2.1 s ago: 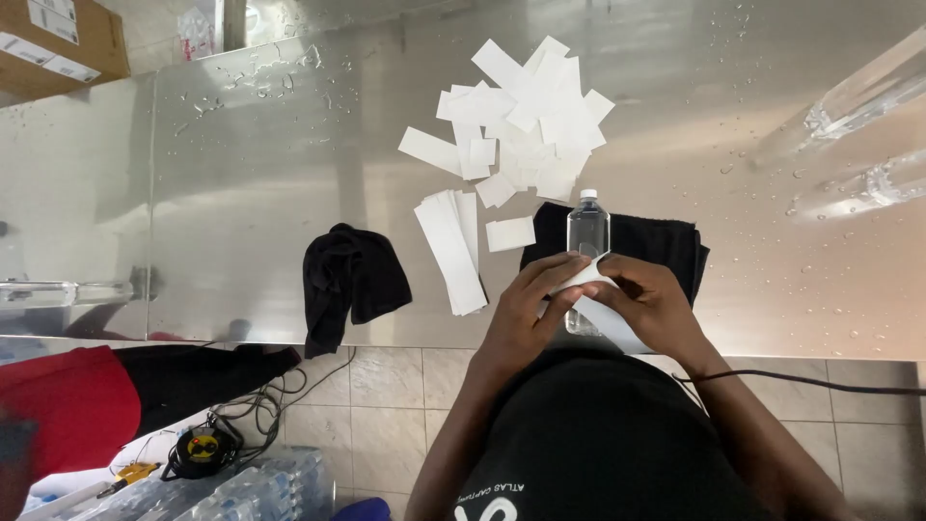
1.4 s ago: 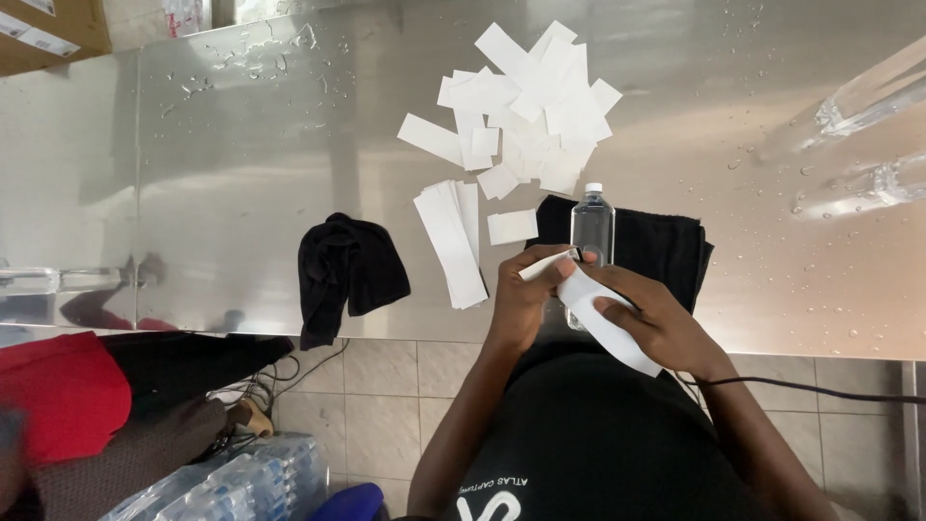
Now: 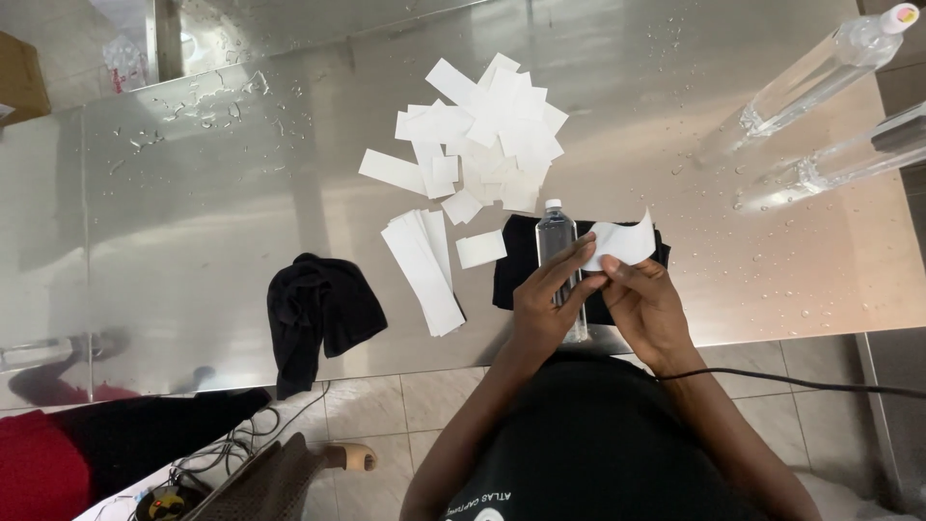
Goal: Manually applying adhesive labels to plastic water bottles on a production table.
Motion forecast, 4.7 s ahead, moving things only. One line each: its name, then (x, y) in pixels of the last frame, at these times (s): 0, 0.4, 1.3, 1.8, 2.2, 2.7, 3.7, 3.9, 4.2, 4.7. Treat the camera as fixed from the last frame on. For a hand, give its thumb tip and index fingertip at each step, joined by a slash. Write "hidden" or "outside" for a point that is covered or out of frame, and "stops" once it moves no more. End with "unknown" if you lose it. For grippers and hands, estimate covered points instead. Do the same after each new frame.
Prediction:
black adhesive label with white back: (619, 243) (627, 238) (628, 233) (631, 236) (617, 237) (641, 216) (572, 257) (572, 263) (568, 250) (563, 247)
white backing paper piece: hidden hidden (553, 233) (554, 236) (511, 245) stops
white backing paper piece: hidden hidden hidden hidden (559, 252) (492, 199) hidden hidden hidden hidden
left hand: (604, 279)/(597, 243) (601, 270)/(599, 239) (474, 238)/(506, 225) (534, 240)/(567, 234) (561, 251)/(578, 246) (478, 198)/(502, 192) (535, 254)/(529, 248) (535, 253)/(528, 253) (532, 245)/(514, 251) (528, 243)/(512, 246)
right hand: (607, 258)/(598, 242) (601, 255)/(595, 240) (631, 235)/(618, 227) (643, 233)/(627, 256) (626, 239)/(604, 237) (662, 210)/(664, 196) (607, 289)/(574, 263) (591, 259)/(611, 243) (582, 237)/(609, 234) (575, 233)/(598, 235)

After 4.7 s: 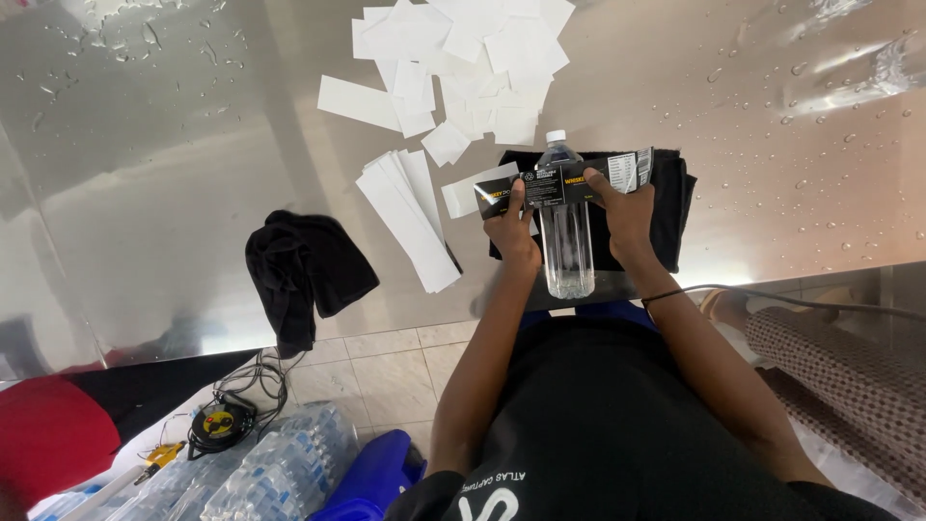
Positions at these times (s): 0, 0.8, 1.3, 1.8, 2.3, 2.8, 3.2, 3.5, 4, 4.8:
clear plastic water bottle: (564, 217) (568, 211) (595, 201) (602, 218) (575, 197) (560, 209) (463, 308) (399, 383) (179, 346) (99, 344)
black adhesive label with white back: (566, 184) (570, 192) (590, 231) (593, 243) (577, 230) (559, 222) (459, 257) (400, 365) (151, 363) (80, 352)
left hand: (524, 181)/(506, 182) (535, 174)/(515, 177) (565, 207)/(554, 197) (608, 273)/(547, 213) (617, 215)/(553, 169) (566, 264)/(502, 188) (495, 359)/(414, 276) (419, 455)/(367, 375) (178, 336)/(107, 374) (179, 314)/(138, 342)
right hand: (579, 169)/(607, 165) (585, 174)/(610, 172) (628, 171)/(625, 162) (655, 252)/(639, 214) (591, 235)/(594, 158) (541, 262)/(554, 189) (457, 320)/(465, 227) (427, 374)/(390, 308) (487, 227)/(491, 185) (623, 189)/(688, 179)

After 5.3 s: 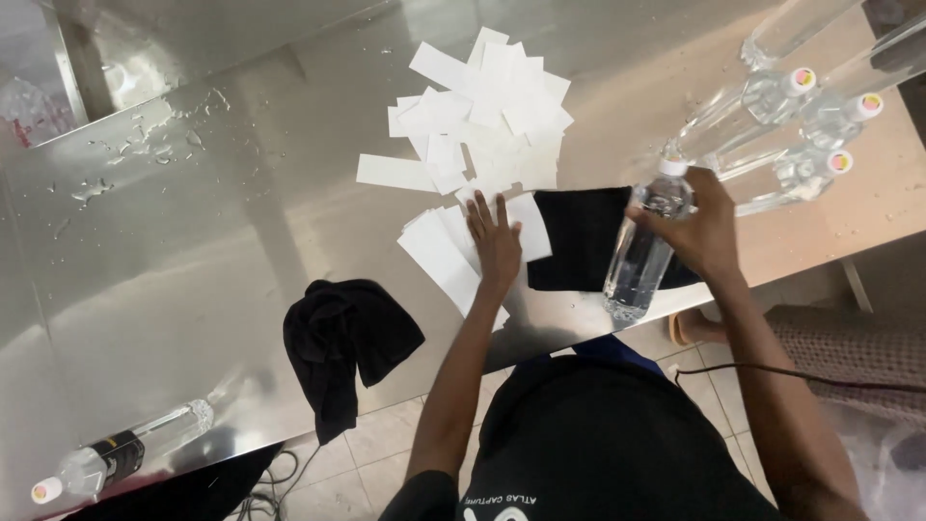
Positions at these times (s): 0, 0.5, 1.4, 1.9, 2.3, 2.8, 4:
clear plastic water bottle: (647, 243) (592, 236) (578, 243) stops
black adhesive label with white back: hidden hidden hidden (457, 284) (528, 286) (584, 309) (627, 296)
left hand: (518, 224)/(500, 194) (509, 190)/(498, 160) (518, 310)/(492, 280) (488, 312)/(483, 312) (511, 286)/(509, 262) (577, 313)/(584, 280) (571, 267)/(582, 260)
right hand: (628, 215)/(675, 173) (576, 198)/(595, 176) (604, 246)/(600, 209) (584, 257)/(583, 227) (526, 296)/(525, 287) (577, 304)/(578, 296) (636, 297)/(614, 270)

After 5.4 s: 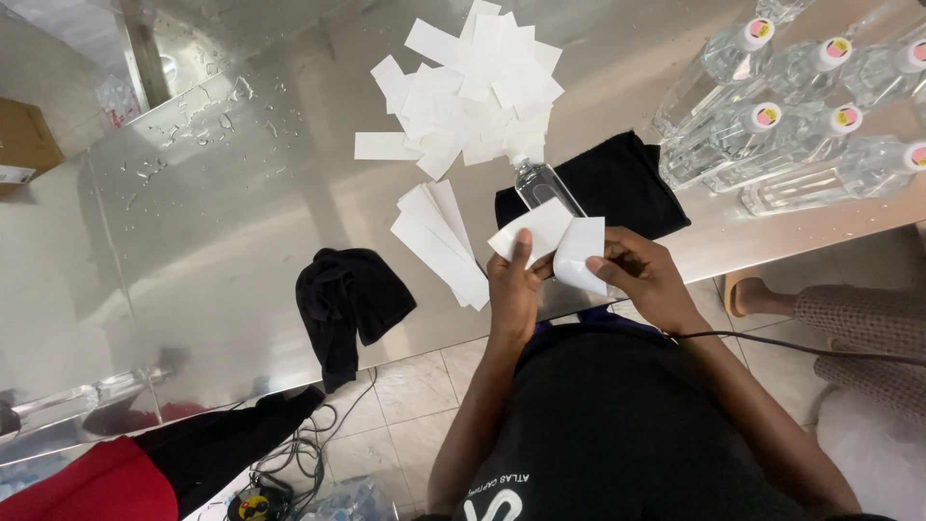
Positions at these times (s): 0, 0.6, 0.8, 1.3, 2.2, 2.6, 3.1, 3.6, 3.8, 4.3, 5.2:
black adhesive label with white back: (582, 256) (634, 179) (624, 190) (599, 187) (604, 200) (605, 202) (627, 192) (711, 194) (608, 188) (554, 251) (546, 201)
white backing paper piece: (530, 232) (592, 186) (584, 189) (563, 199) (540, 199) (550, 192) (541, 181) (508, 177) stops
left hand: (525, 232)/(537, 224) (608, 243)/(586, 207) (576, 237)/(573, 211) (532, 218)/(546, 212) (538, 222)/(528, 201) (551, 226)/(551, 204) (515, 191)/(532, 192) (567, 205)/(570, 170) (593, 258)/(565, 196) (556, 240)/(547, 204) (520, 210)/(510, 213)
right hand: (593, 264)/(585, 239) (641, 201)/(631, 214) (624, 210)/(617, 222) (619, 220)/(582, 189) (616, 197)/(600, 207) (614, 198)/(593, 191) (667, 183)/(630, 199) (657, 200)/(705, 163) (570, 242)/(574, 198) (570, 248)/(576, 204) (557, 181)/(572, 195)

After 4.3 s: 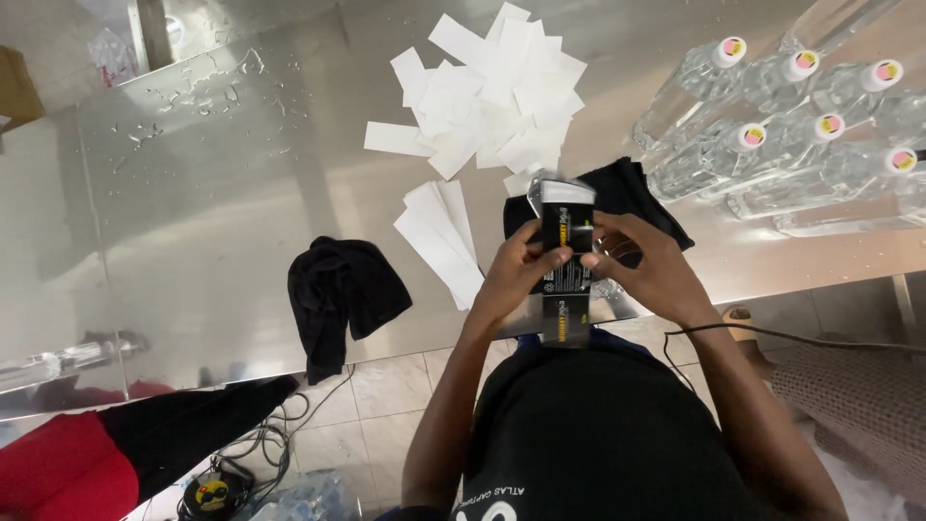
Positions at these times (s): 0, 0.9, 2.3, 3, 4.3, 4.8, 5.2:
clear plastic water bottle: (564, 232) (564, 232) (562, 190) (522, 269) outside (78, 382) (39, 372)
clear plastic water bottle: (700, 165) (700, 165) (700, 165) (700, 165) (700, 165) (657, 183) (569, 228)
black adhesive label with white back: (566, 263) (549, 194) (562, 187) (535, 300) outside (46, 393) (17, 376)
left hand: (570, 253)/(562, 215) (530, 217)/(518, 219) (546, 194)/(523, 201) (476, 226)/(464, 226) (242, 365)/(207, 358) (114, 354)/(74, 396) (239, 371)/(218, 381)
right hand: (583, 262)/(592, 218) (571, 193)/(584, 208) (597, 175)/(657, 143) (531, 328)/(526, 205) (630, 169)/(693, 124) (650, 188)/(706, 157) (571, 197)/(617, 150)

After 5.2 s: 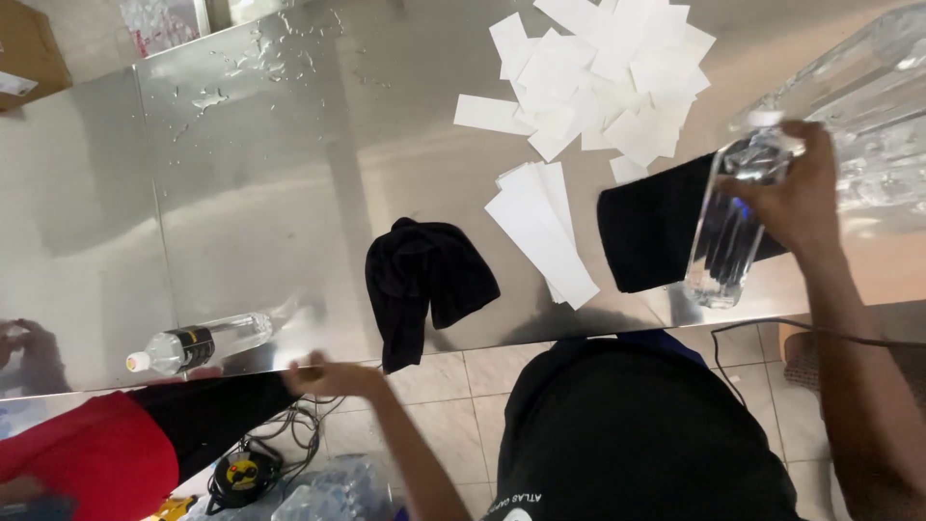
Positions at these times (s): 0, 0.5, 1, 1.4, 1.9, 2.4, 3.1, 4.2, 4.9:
clear plastic water bottle: (735, 214) (695, 230) (755, 213) stops
black adhesive label with white back: hidden (546, 236) (531, 248) (635, 254) (711, 279) (724, 278) (724, 274) (729, 286) (713, 285)
white backing paper piece: hidden hidden hidden hidden hidden hidden hidden (682, 246) (719, 219)
left hand: (314, 355)/(293, 365) (511, 234)/(490, 227) (522, 242)/(495, 239) (620, 251)/(581, 229) (712, 259)/(712, 219) (752, 273)/(744, 228) (703, 239)/(700, 195) (629, 249)/(688, 200) (740, 229)/(744, 253)
right hand: (720, 181)/(784, 129) (645, 207)/(687, 150) (611, 261)/(606, 238) (635, 245)/(627, 243) (701, 268)/(697, 255) (719, 269)/(719, 259) (723, 282)/(724, 270) (730, 284)/(711, 242) (723, 281)/(703, 268)

